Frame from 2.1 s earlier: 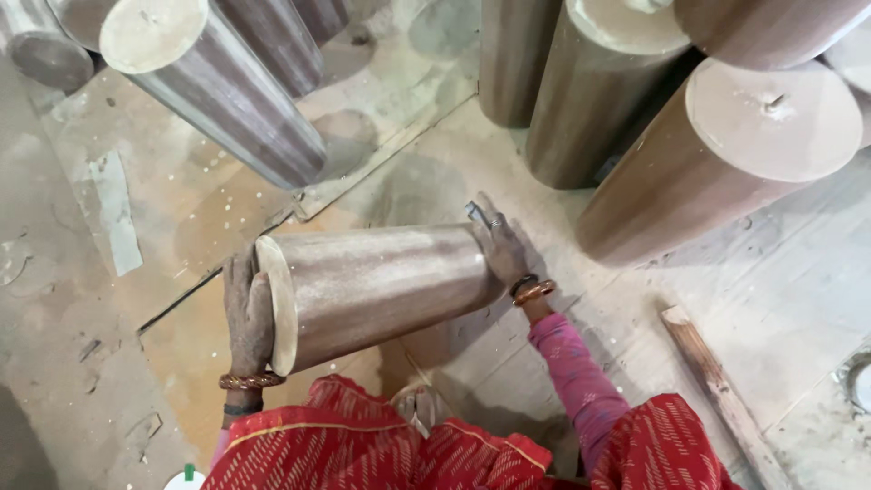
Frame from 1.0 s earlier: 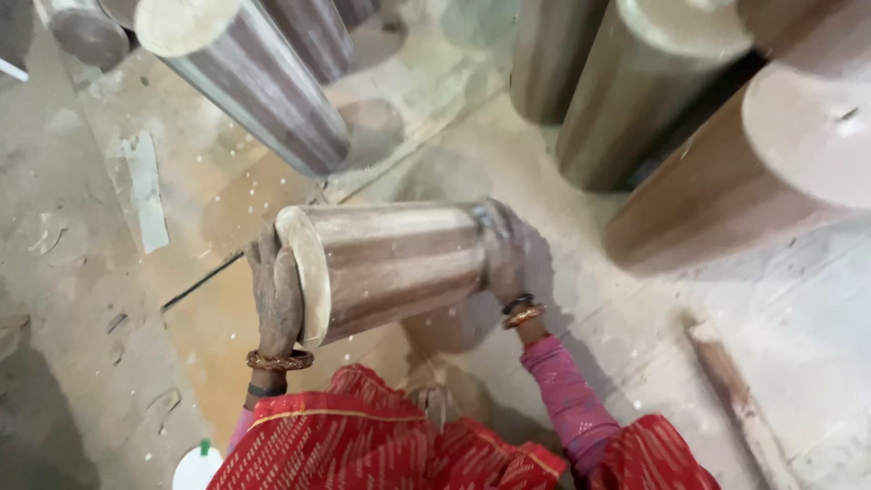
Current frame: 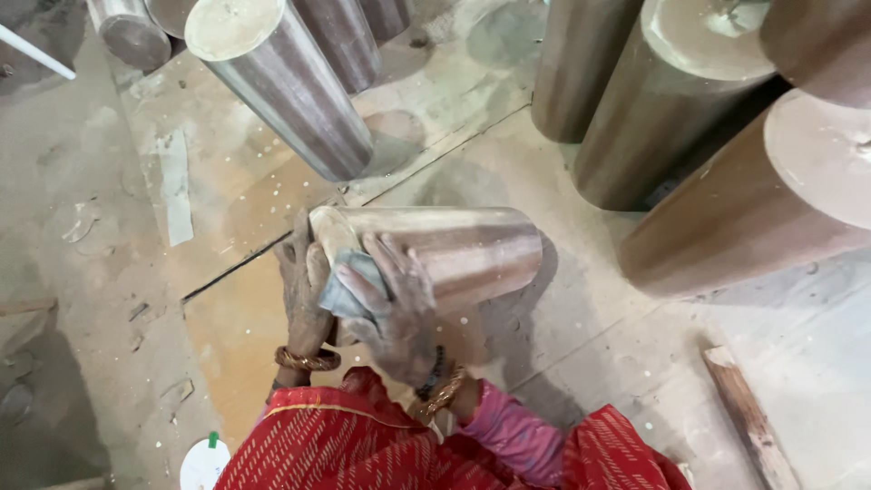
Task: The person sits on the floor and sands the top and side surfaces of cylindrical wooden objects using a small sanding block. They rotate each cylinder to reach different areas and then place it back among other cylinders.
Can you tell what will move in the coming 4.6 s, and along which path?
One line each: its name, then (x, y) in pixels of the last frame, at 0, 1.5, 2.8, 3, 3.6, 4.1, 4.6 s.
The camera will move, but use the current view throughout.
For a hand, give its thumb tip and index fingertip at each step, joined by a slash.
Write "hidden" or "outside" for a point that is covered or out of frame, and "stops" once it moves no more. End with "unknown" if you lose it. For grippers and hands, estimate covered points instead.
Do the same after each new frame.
brown wooden cylinder: (429, 259) (423, 265) (434, 271) (444, 271) (427, 271) (431, 256) (418, 256)
folded blue-grey sandpaper: (352, 284) (514, 207) (422, 234) (410, 244) (401, 273) (355, 287) (389, 264)
left hand: (316, 253)/(300, 215) (324, 254)/(310, 209) (340, 253)/(330, 209) (339, 258)/(330, 216) (316, 265)/(310, 225) (323, 255)/(307, 218) (311, 252)/(289, 220)
right hand: (379, 295)/(379, 261) (517, 213)/(516, 190) (441, 248)/(436, 217) (440, 260)/(436, 230) (426, 283)/(426, 249) (375, 311)/(386, 262) (389, 301)/(399, 258)

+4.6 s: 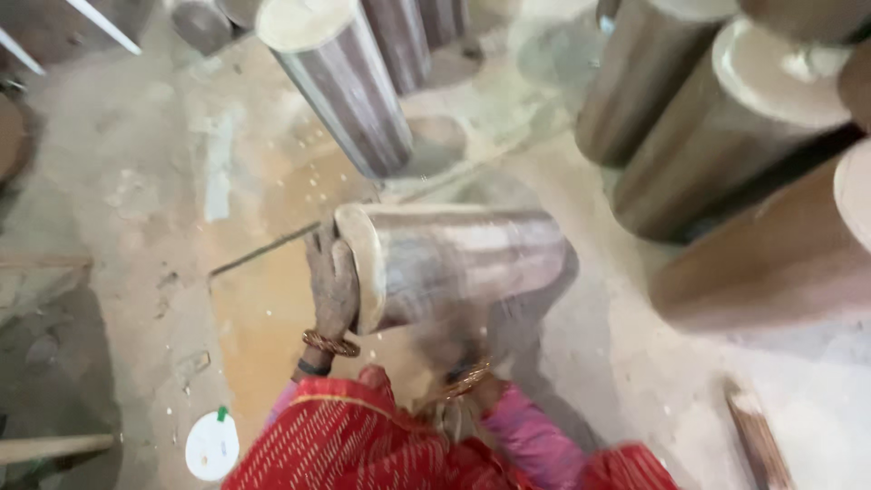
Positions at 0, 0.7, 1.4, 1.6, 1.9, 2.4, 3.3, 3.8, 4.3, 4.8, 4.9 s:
brown wooden cylinder: (446, 261) (445, 278) (443, 266) (449, 266) (443, 269) (452, 271) (454, 280) (448, 280) (434, 271) (448, 270) (439, 269)
folded blue-grey sandpaper: (419, 265) (557, 243) (539, 235) (473, 252) (504, 257) (411, 270) (521, 235) (551, 238) (512, 243) (437, 263) (516, 234)
left hand: (344, 244)/(327, 210) (347, 254)/(333, 230) (352, 228)/(338, 200) (358, 230)/(342, 203) (353, 237)/(342, 214) (359, 247)/(343, 216) (372, 245)/(359, 201) (351, 246)/(343, 210) (338, 240)/(330, 207) (353, 247)/(339, 219) (343, 248)/(330, 220)
right hand: (414, 303)/(430, 261) (548, 245)/(558, 237) (544, 246)/(539, 223) (476, 266)/(476, 238) (507, 266)/(509, 239) (438, 280)/(437, 250) (521, 232)/(512, 215) (560, 240)/(559, 235) (523, 254)/(529, 230) (461, 273)/(465, 242) (528, 251)/(533, 225)

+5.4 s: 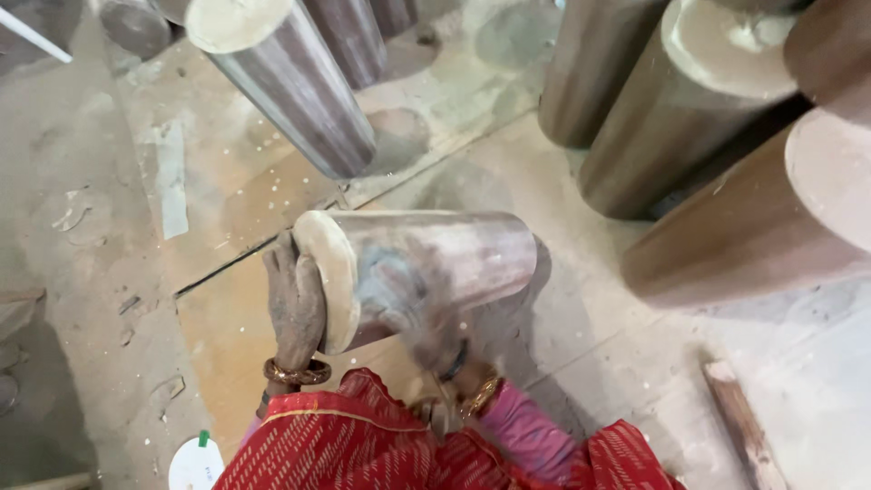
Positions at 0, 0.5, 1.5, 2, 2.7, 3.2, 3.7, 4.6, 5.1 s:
brown wooden cylinder: (412, 269) (397, 268) (434, 248) (510, 222) (524, 263) stops
folded blue-grey sandpaper: (382, 278) (562, 239) (562, 225) (593, 221) (668, 207) (533, 304) (497, 341) (468, 275) (450, 287)
left hand: (302, 263)/(286, 233) (296, 257)/(284, 232) (367, 213)/(377, 185) (487, 191)/(464, 121) (604, 197)/(605, 95) (480, 220)/(513, 110) (463, 236)/(475, 144) (428, 208)/(434, 142) (436, 197)/(441, 171)
right hand: (418, 287)/(419, 256) (494, 239)/(503, 217) (556, 237)/(567, 216) (589, 217)/(588, 216) (675, 186)/(655, 188) (578, 254)/(611, 161) (514, 253)/(578, 153) (538, 210)/(538, 179) (483, 233)/(503, 189)

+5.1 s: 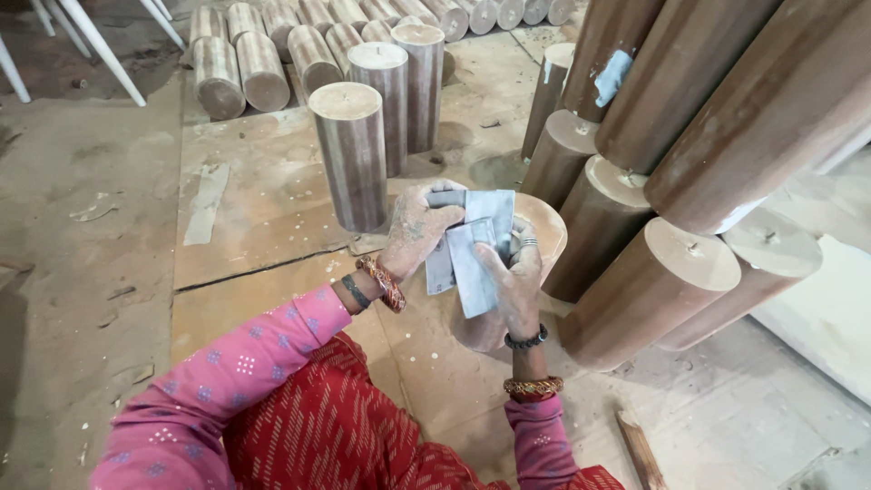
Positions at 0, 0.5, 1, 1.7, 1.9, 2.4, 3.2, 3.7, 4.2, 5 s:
folded blue-grey sandpaper: (470, 248) (481, 241) (473, 241) (492, 246) (491, 247) (480, 243) (487, 249) (491, 258) (497, 261) (490, 251)
left hand: (460, 213)/(465, 200) (456, 217)/(461, 196) (469, 222)/(470, 206) (465, 223)/(475, 209) (467, 225)/(478, 212) (467, 216)/(483, 205) (468, 219)/(484, 210) (481, 223)/(497, 221) (498, 253)/(501, 249) (481, 217)/(482, 231)
right hand: (482, 244)/(497, 221) (523, 240)/(535, 211) (505, 246)/(506, 231) (540, 241)/(548, 263) (533, 241)/(540, 254) (503, 250)/(501, 234) (522, 245)/(548, 220) (512, 248)/(536, 220) (509, 254)/(519, 240) (495, 256)/(498, 232)

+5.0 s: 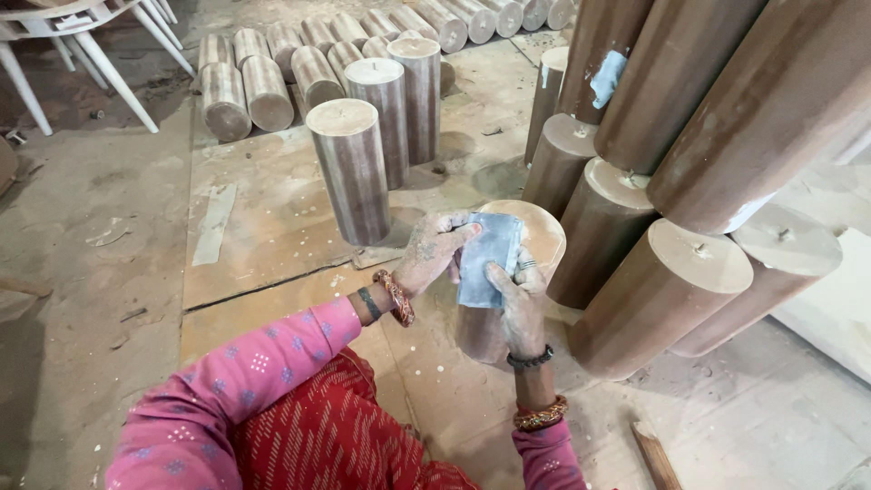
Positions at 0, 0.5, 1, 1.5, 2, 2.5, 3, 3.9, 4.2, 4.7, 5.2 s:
brown wooden cylinder: (504, 289) (504, 289) (504, 289) (504, 289) (504, 289) (508, 273) (469, 261) (437, 285) (422, 298) (419, 318) (421, 315)
folded blue-grey sandpaper: (489, 260) (486, 256) (481, 250) (519, 247) (513, 281) (605, 312) (509, 259) (451, 277) (472, 299) (488, 302) (490, 298)
left hand: (477, 226)/(479, 240) (486, 241)/(494, 236) (485, 240)/(494, 230) (489, 232)/(482, 217) (505, 261)/(503, 260) (522, 273)/(520, 227) (461, 225)/(474, 195) (387, 256)/(402, 225) (365, 268)/(380, 237) (349, 290)/(360, 260) (350, 285)/(362, 257)
right hand: (494, 266)/(496, 241) (497, 260)/(510, 232) (473, 268)/(520, 229) (537, 263)/(523, 243) (553, 299)/(510, 254) (619, 298)/(616, 278) (514, 253)/(510, 239) (442, 291)/(438, 271) (466, 295)/(461, 283) (488, 301)/(486, 290) (488, 299)/(486, 286)

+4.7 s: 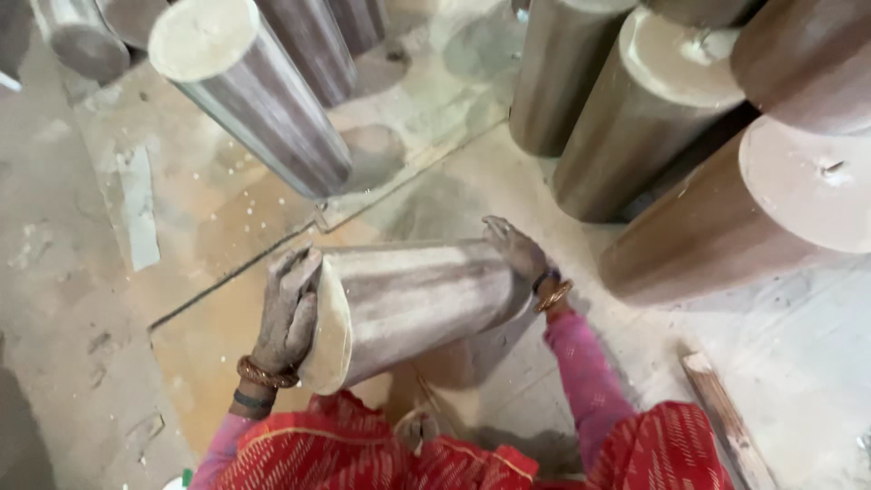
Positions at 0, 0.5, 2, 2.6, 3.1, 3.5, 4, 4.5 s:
brown wooden cylinder: (408, 305) (409, 303) (390, 268) (398, 254) (393, 257) (387, 263) (400, 298) (407, 293)
folded blue-grey sandpaper: (493, 230) (494, 229) (352, 287) (326, 287) (422, 232) (504, 211) (498, 235) (485, 236)
left hand: (311, 294)/(311, 254) (308, 293)/(311, 250) (280, 265)/(266, 223) (291, 257)/(270, 215) (293, 256)/(270, 210) (288, 264)/(265, 221) (300, 285)/(288, 260) (317, 274)/(295, 233)
right hand: (493, 231)/(488, 215) (492, 233)/(487, 213) (358, 298)/(354, 269) (341, 299)/(334, 270) (417, 251)/(419, 219) (485, 212)/(496, 193) (484, 248)/(494, 219) (481, 255)/(476, 227)

